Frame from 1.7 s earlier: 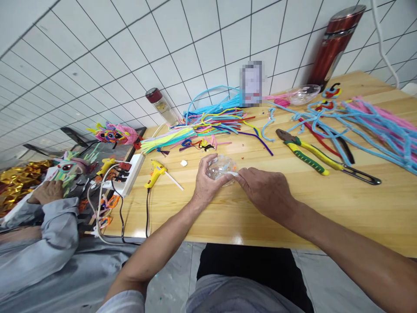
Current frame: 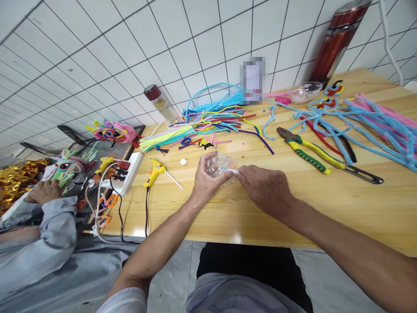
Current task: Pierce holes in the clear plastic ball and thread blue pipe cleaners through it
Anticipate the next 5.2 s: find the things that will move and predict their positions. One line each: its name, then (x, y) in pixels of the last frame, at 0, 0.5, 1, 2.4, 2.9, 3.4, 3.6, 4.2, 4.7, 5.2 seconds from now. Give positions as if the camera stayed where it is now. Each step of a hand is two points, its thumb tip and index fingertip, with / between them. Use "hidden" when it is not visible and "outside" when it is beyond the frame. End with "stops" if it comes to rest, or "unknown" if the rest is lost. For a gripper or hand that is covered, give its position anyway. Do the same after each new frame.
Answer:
slim metal craft knife: (236, 172) (234, 173) (235, 173) (235, 171) (247, 153) (231, 163) (230, 167) (257, 153) stops
left hand: (233, 171)/(217, 155) (233, 173)/(218, 155) (233, 172)/(218, 155) (233, 171)/(218, 157) (225, 169)/(215, 155) (230, 167)/(219, 147) (221, 156)/(219, 161) (231, 171)/(213, 149) (209, 168)/(212, 166) (206, 168)/(208, 171)
right hand: (238, 173)/(244, 178) (236, 174)/(244, 179) (236, 174)/(243, 178) (236, 172)/(244, 178) (253, 156)/(253, 158) (241, 163)/(237, 156) (239, 167)/(235, 159) (222, 187)/(228, 145) (221, 179)/(222, 142) (220, 177)/(220, 143)

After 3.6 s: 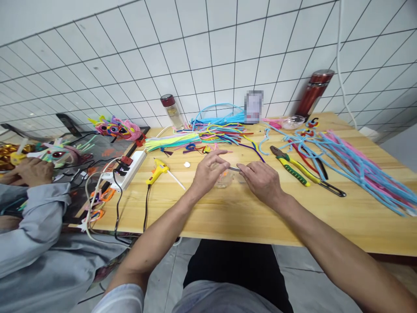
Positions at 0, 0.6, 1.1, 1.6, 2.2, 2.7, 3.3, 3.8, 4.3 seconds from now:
clear plastic ball: (223, 176) (222, 169) (229, 167) (229, 167) (234, 165) (231, 166) (230, 174) (226, 172) (225, 175)
slim metal craft knife: (236, 170) (259, 161) stops
left hand: (229, 160)/(226, 165) (234, 174)/(219, 155) (217, 169)/(219, 168) (213, 170)/(216, 172) (213, 172)/(213, 170) (221, 173)/(221, 175) (218, 177)/(221, 181) (207, 169)/(207, 161) (227, 181)/(222, 157)
right hand: (241, 172)/(237, 166) (224, 188)/(233, 153) (225, 181)/(229, 149) (224, 179)/(229, 150) (228, 179)/(239, 148) (228, 180)/(234, 151) (225, 185)/(232, 156) (225, 190)/(232, 153) (226, 195)/(231, 156)

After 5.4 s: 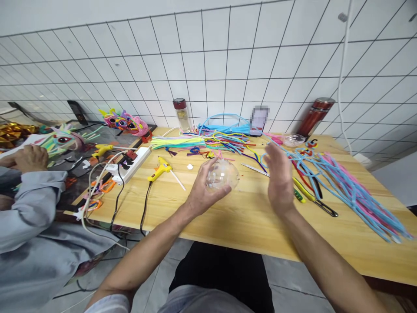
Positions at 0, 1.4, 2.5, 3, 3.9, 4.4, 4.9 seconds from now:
clear plastic ball: (223, 176) (243, 180) (241, 185) (241, 192) (253, 211) (248, 206) (245, 201)
left hand: (232, 187)/(218, 159) (257, 201)/(240, 158) (235, 197)/(236, 164) (236, 213)/(236, 168) (273, 242)/(251, 187) (263, 233)/(242, 181) (260, 231)/(240, 175)
right hand: (278, 181)/(274, 147) (263, 182)/(254, 157) (244, 198)/(264, 166) (241, 212)/(262, 178) (277, 222)/(265, 185) (279, 207)/(257, 181) (264, 199)/(254, 181)

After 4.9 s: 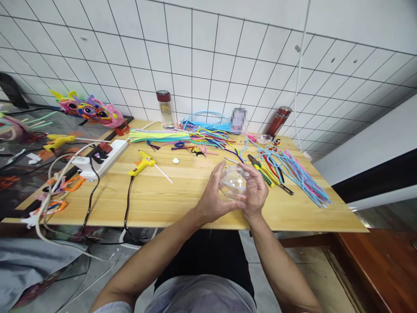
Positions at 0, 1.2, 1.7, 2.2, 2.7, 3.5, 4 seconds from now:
clear plastic ball: (233, 183) (229, 162) (227, 165) (224, 168) stops
left hand: (245, 206)/(228, 163) (218, 149)/(229, 154) (219, 156)/(225, 157) (233, 180)/(224, 153) (222, 161)/(219, 155) (215, 155)/(224, 159) (213, 157)/(227, 166)
right hand: (249, 179)/(240, 167) (232, 175)/(240, 152) (240, 158)/(238, 161) (234, 161)/(231, 165) (235, 159)/(230, 152) (233, 158)/(226, 158) (236, 155)/(230, 166)

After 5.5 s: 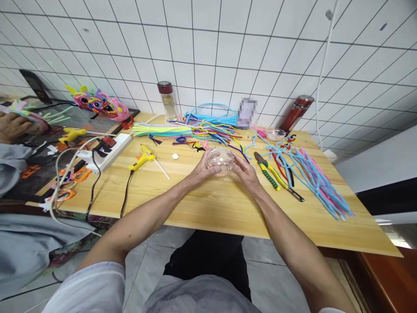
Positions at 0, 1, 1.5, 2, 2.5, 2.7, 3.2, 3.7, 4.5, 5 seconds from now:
clear plastic ball: (220, 162) (222, 163) (222, 164) (219, 162) (215, 164) (217, 164) (217, 167) (222, 166) (231, 168) (214, 169)
left hand: (219, 167)/(216, 148) (226, 173)/(215, 148) (226, 180)/(215, 149) (214, 164)/(214, 148) (206, 156)/(213, 149) (205, 155)/(212, 149) (215, 164)/(213, 151) (209, 153)/(216, 146) (220, 171)/(218, 148) (215, 184)/(208, 153)
right hand: (230, 166)/(228, 150) (229, 173)/(229, 150) (223, 178)/(231, 150) (220, 176)/(229, 155) (218, 176)/(218, 161) (222, 178)/(217, 167) (212, 186)/(225, 153) (215, 184)/(229, 157) (222, 188)/(240, 158) (218, 184)/(230, 172)

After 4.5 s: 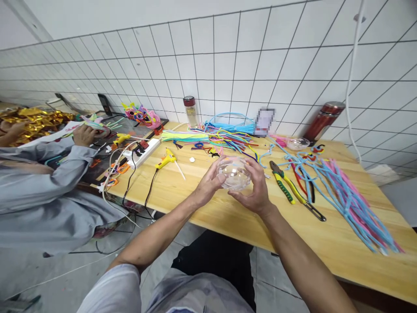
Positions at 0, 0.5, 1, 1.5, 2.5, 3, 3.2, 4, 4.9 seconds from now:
clear plastic ball: (235, 175) (220, 174) (213, 181) (218, 186) (223, 190) stops
slim metal craft knife: (267, 177) (267, 177) (267, 177) (267, 177) (252, 169) (244, 176) (238, 183) stops
left hand: (223, 175)/(226, 156) (219, 187)/(216, 159) (214, 194)/(210, 168) (222, 205)/(219, 174) (223, 208)/(224, 180) (222, 207)/(222, 178) (223, 205)/(219, 175) (223, 203)/(221, 178) (224, 205)/(221, 179)
right hand: (227, 192)/(243, 165) (225, 189)/(232, 177) (215, 195)/(217, 174) (222, 198)/(219, 179) (254, 169)/(255, 171) (246, 178)/(245, 181) (239, 184)/(239, 188) (238, 185)/(239, 192) (240, 186)/(241, 194)

